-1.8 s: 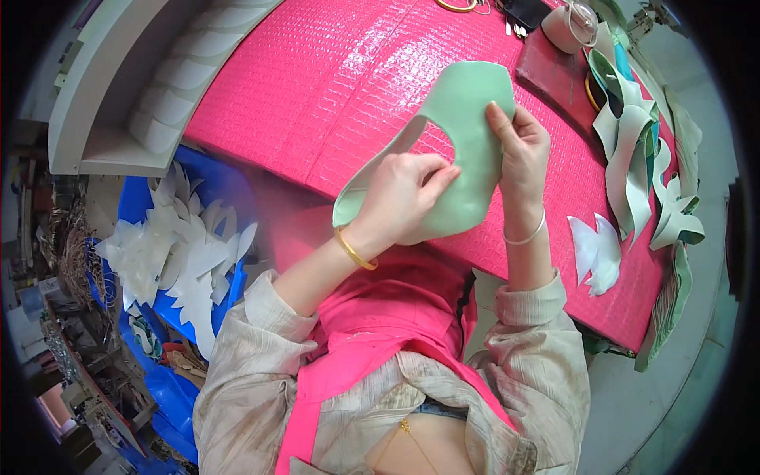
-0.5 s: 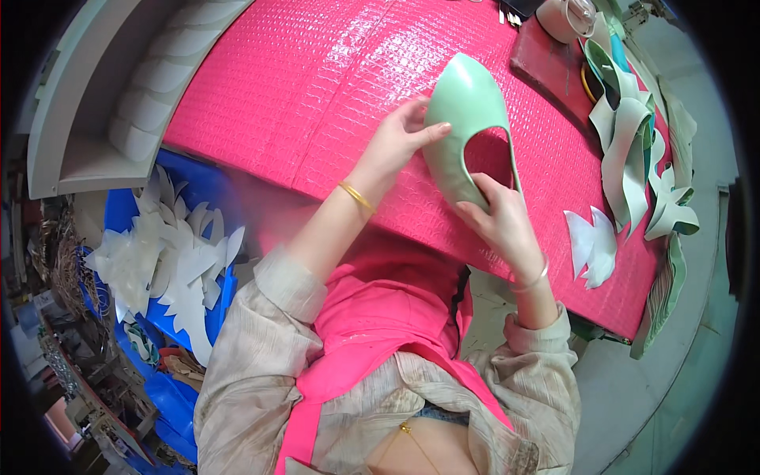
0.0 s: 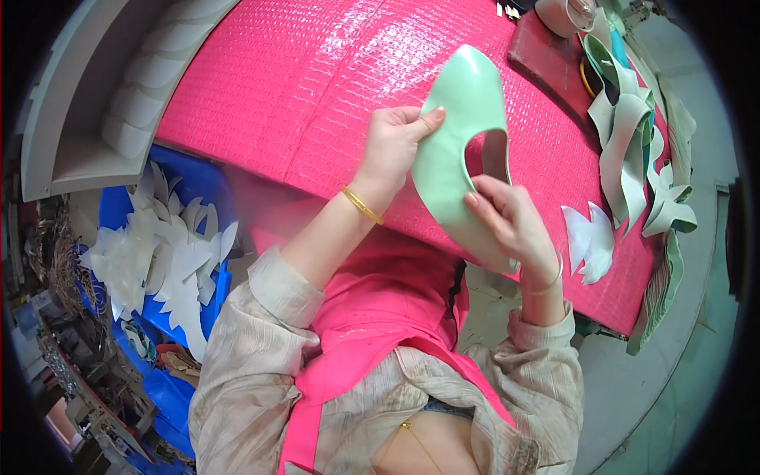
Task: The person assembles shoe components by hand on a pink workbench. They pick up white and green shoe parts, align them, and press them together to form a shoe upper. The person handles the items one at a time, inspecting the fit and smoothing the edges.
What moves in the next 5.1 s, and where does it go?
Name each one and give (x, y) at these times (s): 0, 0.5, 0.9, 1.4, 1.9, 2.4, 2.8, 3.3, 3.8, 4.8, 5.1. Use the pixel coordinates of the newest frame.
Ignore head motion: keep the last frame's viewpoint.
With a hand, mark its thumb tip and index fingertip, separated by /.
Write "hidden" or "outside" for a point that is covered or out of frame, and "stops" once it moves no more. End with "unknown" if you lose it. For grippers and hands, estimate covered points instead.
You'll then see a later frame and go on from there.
mint green shoe upper: (454, 142) (455, 183) (500, 148) (633, 298) stops
green and white shoe upper with teal lining: (623, 148) (623, 148) (623, 148) (623, 148) (629, 143) (621, 135) (616, 130) (640, 150) (700, 206) (379, 124) (379, 124)
pile of white and teal shoe uppers: (615, 101) (615, 101) (615, 101) (615, 101) (624, 87) (620, 81) (616, 77) (623, 100) (610, 123) stops
stack of translucent white toe pieces: (590, 242) (590, 242) (590, 242) (590, 242) (590, 242) (590, 242) (590, 242) (590, 242) (590, 242) (589, 258) (572, 259)
left hand: (441, 103)/(450, 116) (438, 72)/(442, 89) (436, 136)/(445, 123) (586, 121)/(588, 99) (614, 107)/(613, 103) (615, 108)/(616, 100) (613, 108)/(617, 102) (588, 85)/(589, 78) (649, 151)/(636, 172) (590, 240)/(590, 222) (571, 233)/(574, 223)
right hand: (469, 196)/(470, 196) (513, 265)/(512, 242) (561, 266)/(558, 246) (650, 229)/(661, 219) (655, 142)/(653, 133) (643, 114)/(635, 114) (631, 100)/(629, 110) (674, 163)/(669, 156) (714, 244)/(714, 224) (607, 232)/(610, 217) (598, 249)/(596, 239)

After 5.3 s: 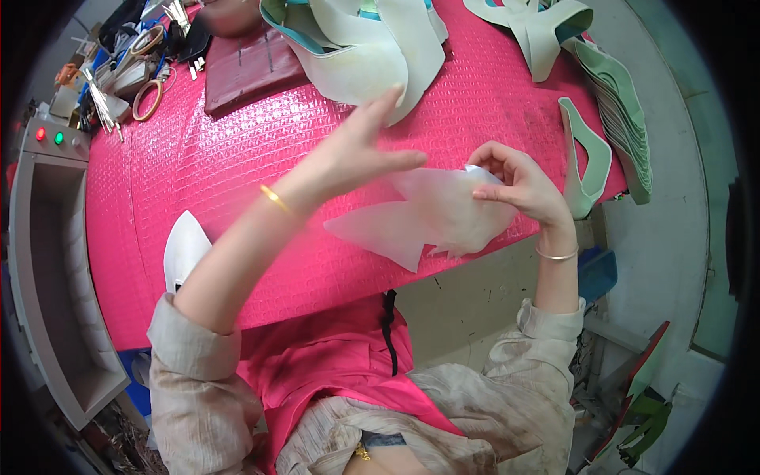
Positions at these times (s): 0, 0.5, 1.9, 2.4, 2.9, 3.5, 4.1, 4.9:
green and white shoe upper with teal lining: (186, 249) (186, 249) (186, 249) (192, 315) (255, 324) (243, 341) (231, 339) (232, 337)
stack of translucent white toe pieces: (451, 214) (430, 229) (431, 156) stops
translucent triangular toe piece: hidden (416, 226) (215, 328) (175, 269) (440, 316) (196, 322) (194, 315) (196, 313)
left hand: (416, 154)/(413, 112) (397, 203)/(398, 190) (212, 274)/(208, 266) (154, 296)/(173, 267) (242, 289)/(224, 223) (202, 326)/(202, 316) (202, 316)/(205, 323) (215, 340)/(207, 317)
right hand: (471, 191)/(467, 170) (445, 195)/(436, 198) (334, 205)/(324, 166) (199, 248)/(195, 259) (435, 232)/(419, 232) (217, 284)/(226, 294) (218, 280)/(234, 283) (269, 330)/(242, 301)

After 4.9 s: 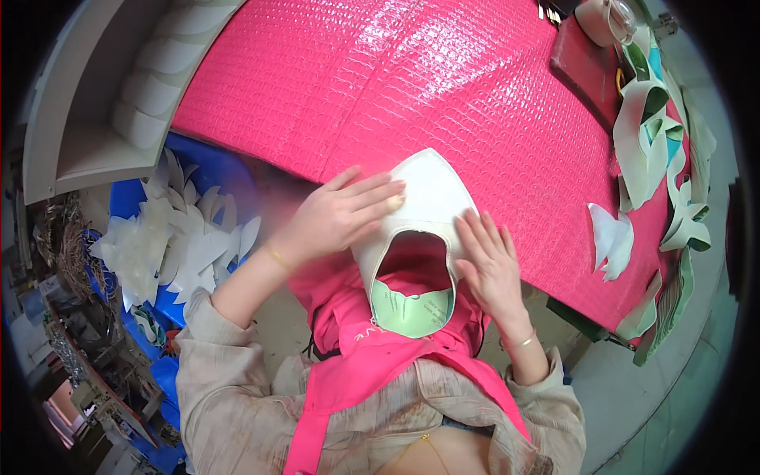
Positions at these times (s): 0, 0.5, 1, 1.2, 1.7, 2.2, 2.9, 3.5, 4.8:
green and white shoe upper with teal lining: (413, 237) (417, 198) (441, 53) (441, 53) (441, 53) (441, 53) (528, 41) (537, 32) (551, 40)
translucent triangular toe piece: (427, 190) (436, 153) outside outside outside hidden hidden hidden hidden
white heel reinforcement strip: hidden hidden hidden hidden outside (504, 17) (654, 92) (647, 70) (608, 104)
left hand: (378, 222)/(402, 196) (398, 155)/(389, 78) outside outside outside (484, 215)/(567, 164) (595, 28)/(598, 69) (636, 61)/(616, 103) (527, 119)/(548, 110)
right hand: (455, 258)/(459, 216) (491, 187)/(505, 163) (509, 35)/(508, 17) (530, 57)/(525, 44) outside outside (648, 122)/(670, 88) (644, 93)/(658, 61) (635, 106)/(642, 89)

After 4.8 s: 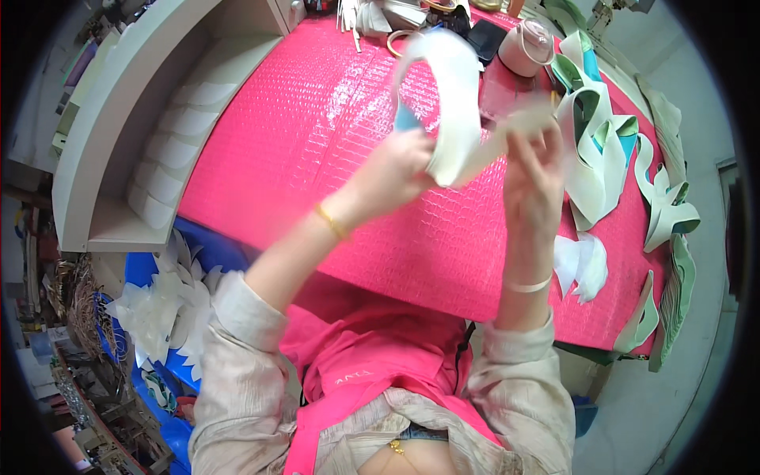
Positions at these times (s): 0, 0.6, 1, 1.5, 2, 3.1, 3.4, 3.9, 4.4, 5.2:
green and white shoe upper with teal lining: (449, 101) (406, 163) (404, 174) (432, 169) (389, 153) (406, 125) (419, 148) (416, 149) (389, 136) (354, 173)
white heel reinforcement strip: (499, 140) (421, 200) (398, 230) (430, 203) (381, 179) (409, 166) (438, 182) (418, 181) (369, 150) hidden
left hand: (434, 181)/(450, 167) (395, 241)/(403, 226) (404, 209)/(401, 166) (404, 249)/(405, 232) (340, 138)/(372, 142) (415, 194)/(407, 191) (434, 230)/(428, 228) (394, 208)/(412, 197) (347, 168)/(330, 145) (242, 148)/(312, 96)
right hand: (519, 130)/(527, 110) (423, 144)/(426, 136) (399, 171)/(421, 135) (445, 133)/(441, 135) (396, 206)/(390, 175) (452, 156)/(418, 166) (479, 157)/(440, 166) (456, 148)/(417, 151) (360, 159)/(367, 147) (410, 141)/(404, 168)

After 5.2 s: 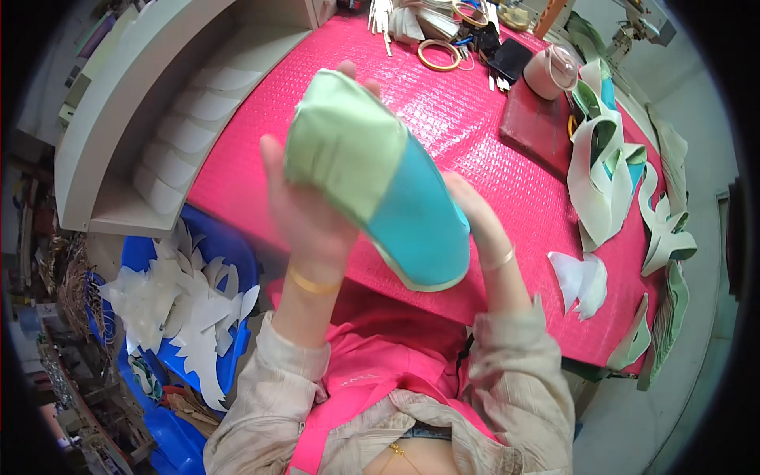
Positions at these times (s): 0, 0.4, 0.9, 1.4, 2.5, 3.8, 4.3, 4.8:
green and white shoe upper with teal lining: (374, 178) (434, 169) (461, 166) (462, 182) (414, 186) (391, 184) (396, 194) (364, 188)
left hand: (278, 143)/(355, 98) (349, 63)/(454, 75) (384, 94)/(440, 109) (420, 215)/(456, 212) (378, 225)/(370, 196) (404, 231)/(400, 226) (386, 251)/(385, 246) (391, 221)/(380, 216)
right hand: (432, 151)/(423, 177) (429, 143)/(463, 107) (557, 105)/(527, 92) (503, 119)/(491, 130) (486, 204)/(496, 199) (456, 217)/(455, 212) (435, 239)/(428, 230) (417, 217)/(421, 201)

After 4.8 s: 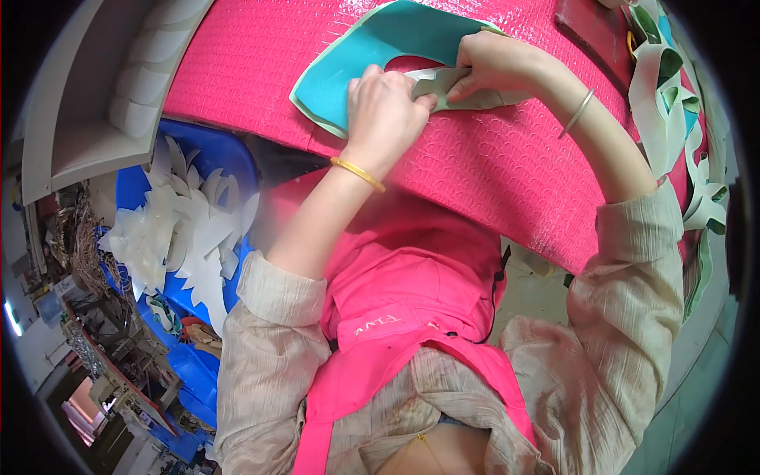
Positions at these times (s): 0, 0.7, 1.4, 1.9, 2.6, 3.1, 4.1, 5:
green and white shoe upper with teal lining: (392, 59) (385, 67) (388, 75) (406, 65) (465, 58) (524, 55) (553, 53) (495, 69)
left hand: (430, 101)/(413, 94) (436, 128)/(444, 93) (469, 140)/(474, 110) (495, 136)/(500, 103) (518, 118)/(516, 98) (510, 110)/(509, 107) (524, 112)/(520, 108) (434, 152)/(437, 141)
right hand: (463, 99)/(468, 81) (460, 98)/(467, 81) (485, 89)/(482, 78) (504, 90)/(501, 75) (519, 73)/(505, 43) (541, 92)/(537, 74) (573, 94)/(566, 75) (477, 117)/(474, 96)

